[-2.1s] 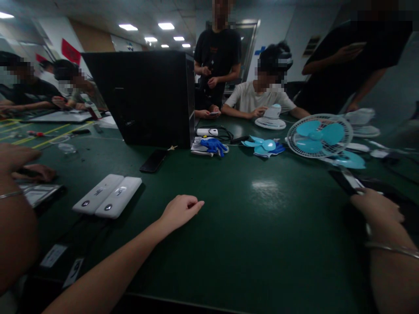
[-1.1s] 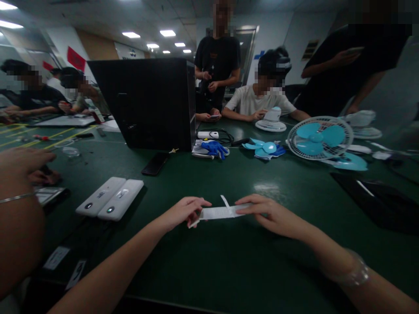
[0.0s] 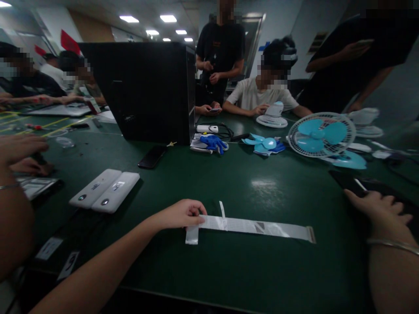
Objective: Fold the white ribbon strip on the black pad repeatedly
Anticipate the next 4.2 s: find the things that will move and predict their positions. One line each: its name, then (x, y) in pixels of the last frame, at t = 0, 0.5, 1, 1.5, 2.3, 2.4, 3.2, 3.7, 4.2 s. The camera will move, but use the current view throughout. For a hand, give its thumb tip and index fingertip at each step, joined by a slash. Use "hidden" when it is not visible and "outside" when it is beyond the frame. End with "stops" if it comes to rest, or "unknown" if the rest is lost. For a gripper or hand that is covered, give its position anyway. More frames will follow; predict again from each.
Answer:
white ribbon strip: (247, 226) (246, 230) (250, 248) (250, 236) (241, 209) (241, 211) (241, 211) (242, 212) (248, 203)
black pad: (378, 199) (311, 197) (231, 194) (225, 198) (225, 198) (225, 198) (225, 198) (225, 198) (234, 189)
left hand: (204, 221)/(206, 218) (205, 223)/(204, 223) (204, 232)/(205, 230) (204, 215)/(206, 216) (204, 208)/(208, 198) (204, 210)/(209, 201) (205, 210)/(208, 195) (194, 194)/(191, 197) (196, 196)/(193, 199)

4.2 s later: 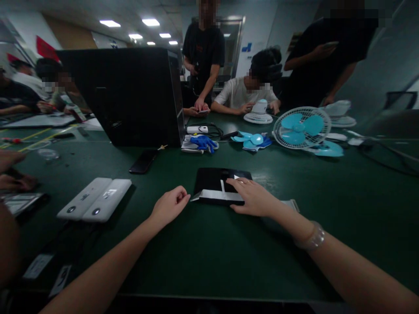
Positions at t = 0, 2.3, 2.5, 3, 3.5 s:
white ribbon strip: (240, 197) (313, 166) (270, 168) (237, 213) (239, 215)
black pad: (224, 185) (352, 180) stops
left hand: (189, 196)/(186, 199) (192, 197)/(191, 199) (188, 189)/(193, 190) (199, 213)/(202, 212) (200, 214)/(203, 213)
right hand: (233, 205)/(227, 180) (305, 167)/(307, 160) (266, 171)/(263, 159) (246, 202)/(234, 191) (319, 174)/(335, 175)

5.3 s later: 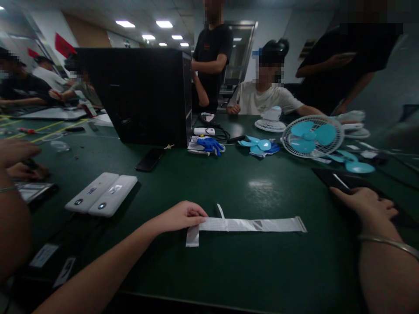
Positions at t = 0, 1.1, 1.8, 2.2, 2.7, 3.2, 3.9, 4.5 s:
white ribbon strip: (245, 225) (247, 237) (248, 237) (235, 209) (236, 208) (235, 209) (235, 209) (246, 202)
black pad: (363, 194) (233, 187) (217, 201) (216, 199) (216, 199) (216, 199) (216, 199) (232, 191)
left hand: (205, 221)/(208, 221) (205, 231)/(203, 230) (206, 227)/(204, 226) (201, 204)/(201, 206) (202, 205)/(200, 205) (202, 207)/(199, 207) (195, 194)/(195, 199) (194, 194)/(195, 199)
right hand: (331, 186)/(354, 192) (238, 205)/(238, 194) (231, 224)/(222, 205) (233, 217)/(218, 207) (230, 216)/(217, 208) (227, 221)/(217, 208) (227, 226)/(217, 198) (237, 212)/(233, 189)

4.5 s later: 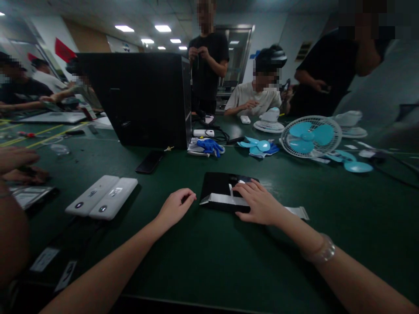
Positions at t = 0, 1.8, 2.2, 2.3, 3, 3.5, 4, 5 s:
white ribbon strip: (246, 202) (345, 193) (341, 190) (338, 189) (238, 199) (244, 213) (243, 215) (246, 221)
black pad: (232, 192) (356, 188) (356, 188) (356, 188) (356, 188) (356, 188) (351, 188) (350, 190)
left hand: (195, 195)/(195, 200) (198, 201)/(198, 206) (199, 200)/(198, 206) (199, 201)/(198, 206) (194, 189)/(204, 197) (204, 212)/(207, 208) (204, 211)/(208, 208) (205, 215)/(209, 211)
right hand: (237, 212)/(232, 190) (338, 192)/(337, 187) (333, 194)/(332, 190) (330, 193)/(329, 190) (246, 202)/(232, 200) (270, 180)/(270, 168) (331, 182)/(351, 185) (327, 182)/(347, 181)

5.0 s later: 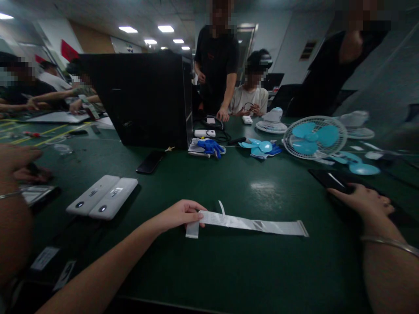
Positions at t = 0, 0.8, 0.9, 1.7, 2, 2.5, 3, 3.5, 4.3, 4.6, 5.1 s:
white ribbon strip: (246, 224) (246, 239) (246, 240) (248, 236) (238, 211) (237, 206) (236, 206) (235, 205) (236, 204) (236, 205) (263, 193)
black pad: (356, 194) (247, 183) (235, 187) (220, 195) (221, 194) (221, 194) (221, 194) (221, 194) (220, 194) (220, 194) (253, 184)
left hand: (205, 216)/(209, 213) (205, 228)/(201, 228) (205, 230)/(202, 229) (206, 220)/(203, 221) (202, 208)/(201, 210) (198, 202)/(200, 194) (199, 205)/(201, 200) (199, 208)/(200, 203) (198, 199)/(196, 204) (197, 199)/(194, 207) (197, 200)/(192, 208)
right hand: (332, 185)/(353, 184) (245, 197)/(244, 181) (238, 206)/(234, 189) (229, 215)/(219, 195) (230, 224)/(218, 199) (232, 210)/(220, 203) (230, 208)/(219, 203) (231, 210)/(218, 204) (230, 215)/(222, 184) (229, 214)/(220, 187) (253, 197)/(252, 175)

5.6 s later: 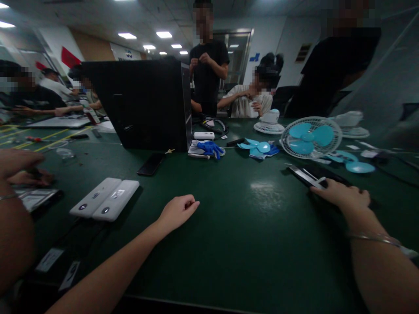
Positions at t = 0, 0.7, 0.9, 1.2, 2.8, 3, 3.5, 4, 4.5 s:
white ribbon strip: (323, 188) (321, 187) (320, 186) (318, 185) (247, 231) (248, 233) (248, 234) (241, 216) (239, 209)
black pad: (324, 181) (360, 192) (360, 192) (360, 192) (299, 180) (255, 182) (222, 200) stops
left hand: (198, 203)/(195, 210) (198, 203)/(194, 210) (198, 204)/(194, 211) (198, 200)/(197, 206) (207, 229)/(211, 228) (207, 230)/(212, 231) (206, 229)/(212, 230) (204, 214)/(210, 213) (201, 209)/(203, 203)

